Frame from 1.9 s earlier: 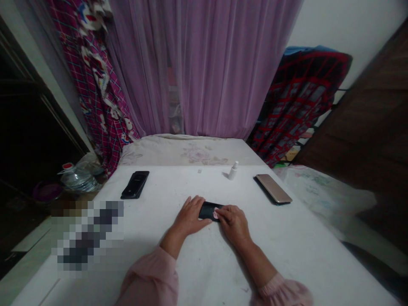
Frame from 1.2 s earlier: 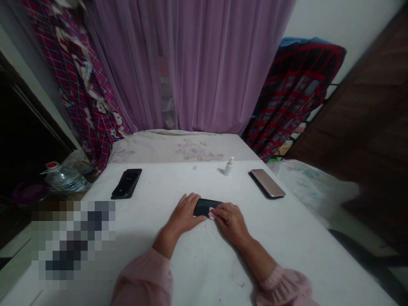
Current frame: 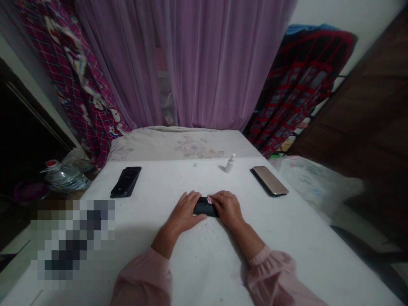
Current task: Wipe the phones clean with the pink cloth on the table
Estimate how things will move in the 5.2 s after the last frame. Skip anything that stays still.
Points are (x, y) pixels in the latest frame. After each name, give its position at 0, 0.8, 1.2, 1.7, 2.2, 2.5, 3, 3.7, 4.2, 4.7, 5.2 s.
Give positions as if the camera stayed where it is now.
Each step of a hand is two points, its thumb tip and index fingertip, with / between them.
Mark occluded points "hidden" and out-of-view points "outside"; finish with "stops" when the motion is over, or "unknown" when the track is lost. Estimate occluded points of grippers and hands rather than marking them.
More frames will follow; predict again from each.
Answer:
small pink cloth: (210, 201) (208, 201) (204, 200) (195, 200) (197, 204) (196, 205) (212, 210) (222, 211) (219, 200) (205, 201) (216, 205)
right hand: (212, 198)/(208, 198) (210, 200)/(206, 199) (206, 199)/(202, 198) (196, 198)/(193, 197) (198, 204)/(194, 203) (197, 205)/(193, 205) (211, 209)/(209, 211) (222, 209)/(220, 212) (219, 200)/(217, 199) (206, 200)/(203, 198) (216, 204)/(213, 204)

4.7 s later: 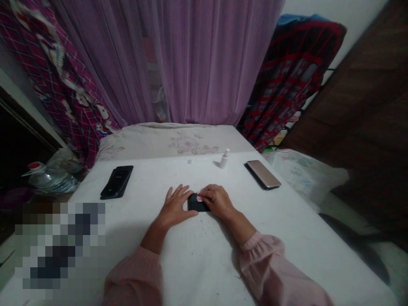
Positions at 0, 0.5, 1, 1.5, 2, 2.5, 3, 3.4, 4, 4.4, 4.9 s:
small pink cloth: (200, 198) (211, 201) (211, 203) (213, 205) (216, 200) (215, 196) (217, 200) (219, 210) (220, 211) (217, 200) (214, 196)
right hand: (201, 197)/(197, 195) (211, 201)/(208, 200) (210, 203)/(207, 203) (213, 202)/(210, 205) (216, 198)/(213, 197) (216, 195)/(213, 194) (217, 200)/(213, 199) (220, 209)/(216, 211) (220, 209)/(217, 210) (217, 199)/(213, 198) (214, 196)/(211, 195)

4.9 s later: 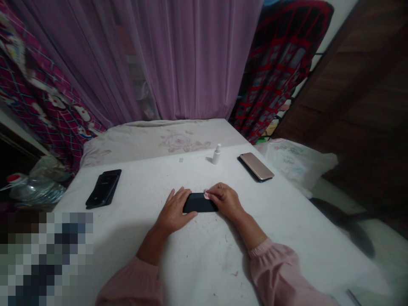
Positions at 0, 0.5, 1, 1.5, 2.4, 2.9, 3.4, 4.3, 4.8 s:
small pink cloth: (207, 195) (204, 195) (202, 201) (201, 204) (212, 197) (212, 194) (213, 197) (198, 199) (203, 195)
right hand: (207, 194)/(204, 193) (204, 194)/(202, 193) (202, 200)/(199, 201) (200, 203)/(198, 203) (212, 198)/(210, 197) (212, 193)/(210, 192) (213, 196)/(211, 195) (200, 198)/(196, 196) (205, 195)/(202, 193)

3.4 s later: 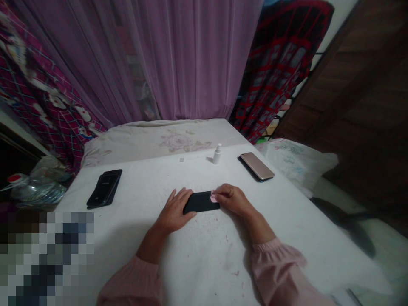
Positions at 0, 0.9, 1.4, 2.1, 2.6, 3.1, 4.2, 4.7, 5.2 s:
small pink cloth: (214, 197) (199, 199) (204, 194) (197, 199) (201, 196) (213, 195) (203, 202) (196, 204) (202, 200)
right hand: (214, 196)/(211, 195) (200, 197)/(197, 196) (206, 194)/(202, 192) (199, 197)/(195, 196) (203, 195)/(199, 194) (214, 194)/(210, 193) (204, 201)/(199, 199) (198, 203)/(194, 202) (203, 201)/(199, 199)

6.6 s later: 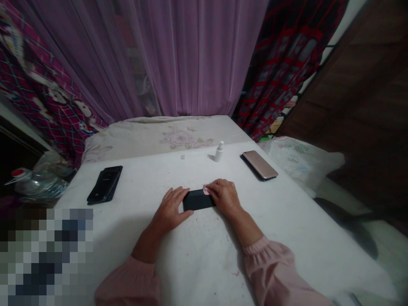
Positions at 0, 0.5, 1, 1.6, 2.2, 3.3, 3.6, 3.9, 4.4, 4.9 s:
small pink cloth: (206, 190) (207, 192) (209, 202) (209, 202) (211, 205) (214, 197) (210, 196) (209, 195) (209, 192) (207, 196)
right hand: (208, 189)/(204, 188) (209, 190)/(205, 189) (209, 199)/(206, 201) (208, 199)/(206, 200) (211, 202)/(209, 205) (213, 188)/(212, 189) (212, 193)/(207, 193) (208, 195)/(205, 194) (210, 191)/(205, 190) (207, 194)/(204, 193)

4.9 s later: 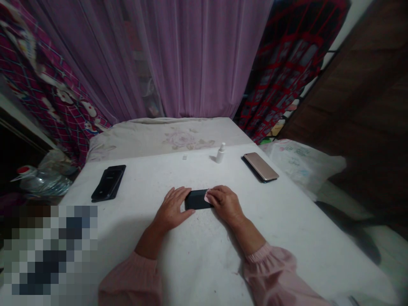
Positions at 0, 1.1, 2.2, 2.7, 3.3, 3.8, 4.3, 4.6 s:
small pink cloth: (208, 196) (207, 199) (209, 197) (208, 193) (205, 195) (208, 191) (213, 188) (213, 188)
black smartphone with dark screen: (201, 199) (201, 198) (201, 196) (202, 197) (201, 197) (207, 190) stops
left hand: (191, 209)/(192, 190) (190, 207)/(190, 190) (191, 206)/(189, 189) (191, 208)/(191, 190) (192, 210)/(192, 189) (198, 202)/(196, 184) stops
right hand: (208, 194)/(205, 193) (207, 197)/(205, 197) (206, 207)/(207, 193) (208, 203)/(206, 190) (206, 196)/(203, 194) (210, 193)/(205, 191) (213, 187)/(210, 187) (213, 185)/(212, 189)

